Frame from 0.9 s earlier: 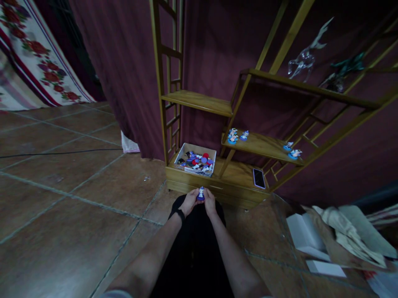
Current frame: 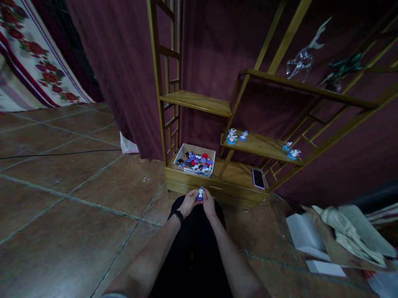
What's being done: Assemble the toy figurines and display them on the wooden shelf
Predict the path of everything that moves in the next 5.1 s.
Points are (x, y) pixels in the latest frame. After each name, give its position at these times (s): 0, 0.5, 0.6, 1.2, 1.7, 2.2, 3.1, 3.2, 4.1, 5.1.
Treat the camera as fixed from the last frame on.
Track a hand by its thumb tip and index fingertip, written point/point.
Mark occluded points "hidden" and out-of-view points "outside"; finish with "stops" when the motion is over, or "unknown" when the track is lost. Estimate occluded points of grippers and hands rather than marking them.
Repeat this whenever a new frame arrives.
left hand: (200, 191)/(202, 193) (200, 193)/(203, 192) (200, 194)/(203, 193) (201, 196)/(203, 194) (202, 198)/(204, 194) (202, 196)/(204, 194) (203, 200)/(205, 196) (204, 201)/(205, 196) (202, 196)/(204, 196) (201, 194)/(203, 195)
right hand: (204, 193)/(202, 188) (204, 192)/(202, 188) (204, 192)/(202, 188) (204, 194)/(202, 190) (204, 196)/(201, 191) (204, 196)/(200, 193) (203, 198)/(201, 191) (203, 199)/(201, 191) (203, 197)/(201, 194) (204, 194)/(200, 196)

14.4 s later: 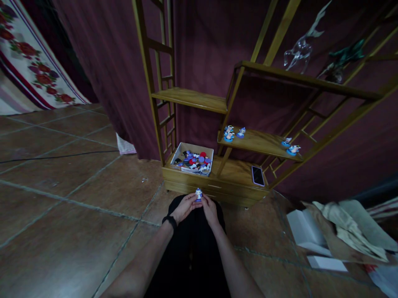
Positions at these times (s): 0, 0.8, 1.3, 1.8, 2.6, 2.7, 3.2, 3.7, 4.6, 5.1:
right hand: (203, 199)/(201, 193) (206, 198)/(202, 195) (204, 199)/(201, 199) (204, 200)/(200, 202) (204, 200)/(200, 200) (204, 200)/(200, 201) (204, 201)/(199, 202) (205, 201)/(202, 196) stops

